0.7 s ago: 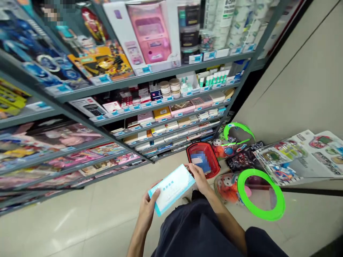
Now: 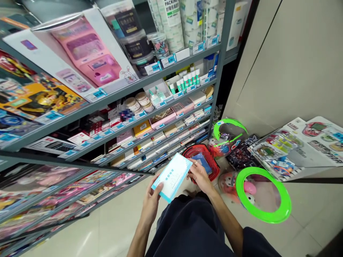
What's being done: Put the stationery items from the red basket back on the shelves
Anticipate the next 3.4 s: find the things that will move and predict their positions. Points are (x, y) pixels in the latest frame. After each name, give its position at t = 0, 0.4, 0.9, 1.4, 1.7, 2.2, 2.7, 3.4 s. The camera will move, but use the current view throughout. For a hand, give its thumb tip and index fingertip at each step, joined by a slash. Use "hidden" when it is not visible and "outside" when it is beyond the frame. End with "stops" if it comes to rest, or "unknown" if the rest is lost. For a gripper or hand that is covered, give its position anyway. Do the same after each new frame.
white and blue receipt pad: (172, 177) (179, 159) (204, 144) (213, 124) (210, 122) (210, 112) (209, 109) (207, 108)
left hand: (163, 182)/(162, 177) (174, 166)/(174, 162) (202, 143)/(198, 143) (213, 127)/(208, 126) (212, 125)/(208, 125) (210, 116)/(207, 115) (209, 113)/(208, 114) (206, 110)/(207, 111)
right hand: (190, 167)/(186, 161) (189, 159)/(190, 156) (208, 145)/(208, 148) (216, 126)/(215, 128) (214, 125)/(214, 126) (213, 114)/(213, 115) (212, 107)/(213, 109) (209, 105)/(210, 108)

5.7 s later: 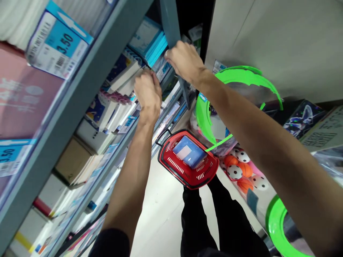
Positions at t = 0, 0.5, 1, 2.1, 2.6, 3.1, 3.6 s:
white and blue receipt pad: (184, 152) (184, 152) hidden (186, 154) (174, 86) (168, 69) (160, 55)
right hand: (168, 65)/(171, 63) (170, 113)/(170, 115) unknown

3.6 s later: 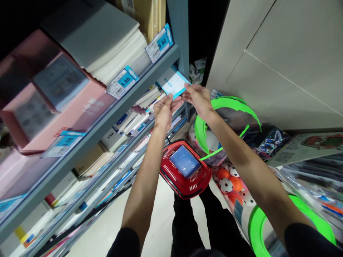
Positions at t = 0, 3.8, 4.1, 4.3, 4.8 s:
white and blue receipt pad: (173, 81) hidden (167, 77) stops
blue plastic folder: (185, 161) (163, 177) (155, 201) outside outside
left hand: (173, 90)/(175, 96) (165, 191)/(168, 191) unknown
right hand: (183, 78)/(184, 86) (171, 197)/(170, 190) (173, 226)/(175, 209) outside/(182, 226) outside

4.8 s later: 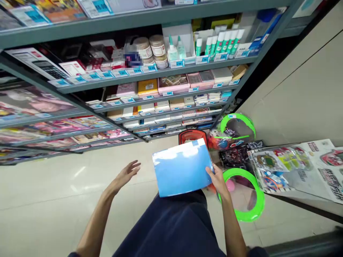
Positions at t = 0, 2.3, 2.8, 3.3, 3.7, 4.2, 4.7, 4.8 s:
blue plastic folder: (183, 168) hidden (110, 194) (130, 169) (166, 174) (182, 145) (191, 144) (190, 145)
red shopping basket: (193, 140) hidden (145, 162) stops

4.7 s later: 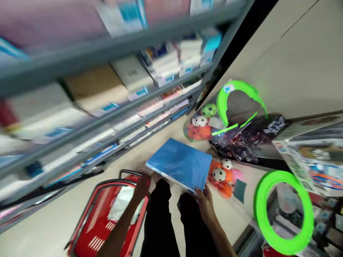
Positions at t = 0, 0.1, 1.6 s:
blue plastic folder: (180, 165) (179, 162) (175, 180)
right hand: (198, 186)/(199, 180) (192, 178)/(194, 173) (198, 154)/(195, 154)

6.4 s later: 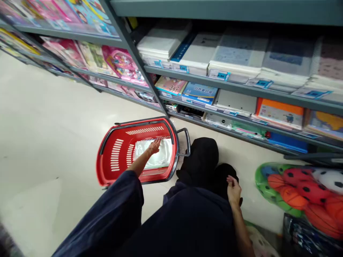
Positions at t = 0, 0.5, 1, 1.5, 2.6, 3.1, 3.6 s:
translucent pouch with green zipper: (153, 153) (150, 152) (149, 141) (213, 166) (248, 141) (247, 137) (246, 134)
left hand: (166, 151)/(163, 144) (157, 142)/(156, 144) (112, 121)/(113, 125) (199, 167)/(200, 153) (235, 142)/(232, 140) unknown
right hand: (230, 180)/(228, 177) (228, 173)/(226, 171) (227, 179)/(214, 161) (243, 189)/(242, 175) (263, 154)/(263, 151) unknown

